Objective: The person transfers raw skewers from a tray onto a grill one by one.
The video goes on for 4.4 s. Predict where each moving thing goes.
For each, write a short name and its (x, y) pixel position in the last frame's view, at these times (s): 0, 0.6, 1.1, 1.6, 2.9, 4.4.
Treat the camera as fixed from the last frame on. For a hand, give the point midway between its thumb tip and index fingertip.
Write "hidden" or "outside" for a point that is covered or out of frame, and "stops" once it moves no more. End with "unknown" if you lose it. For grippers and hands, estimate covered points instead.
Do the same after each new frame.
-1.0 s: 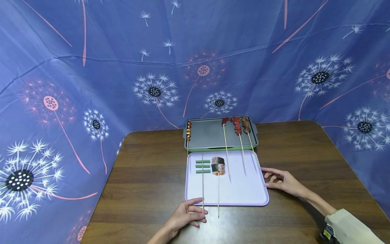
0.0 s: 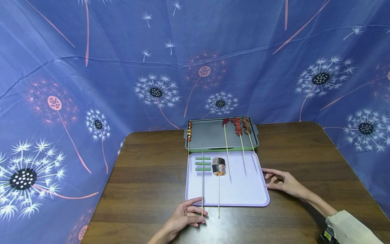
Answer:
green vegetable skewer: (203, 164) (202, 156) (199, 136) (199, 128) stops
left hand: (207, 211) (207, 203) (205, 177) (203, 162) (202, 161) (208, 202)

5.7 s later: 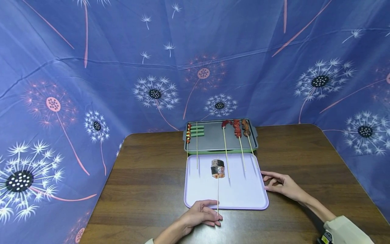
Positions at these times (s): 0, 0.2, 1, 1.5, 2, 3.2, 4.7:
silver-skinned fish skewer: (218, 168) (217, 168) (216, 170) (215, 166) (213, 156) (213, 133) (212, 129)
left hand: (224, 213) (224, 212) (222, 213) (218, 213) (217, 203) (220, 162) (219, 157)

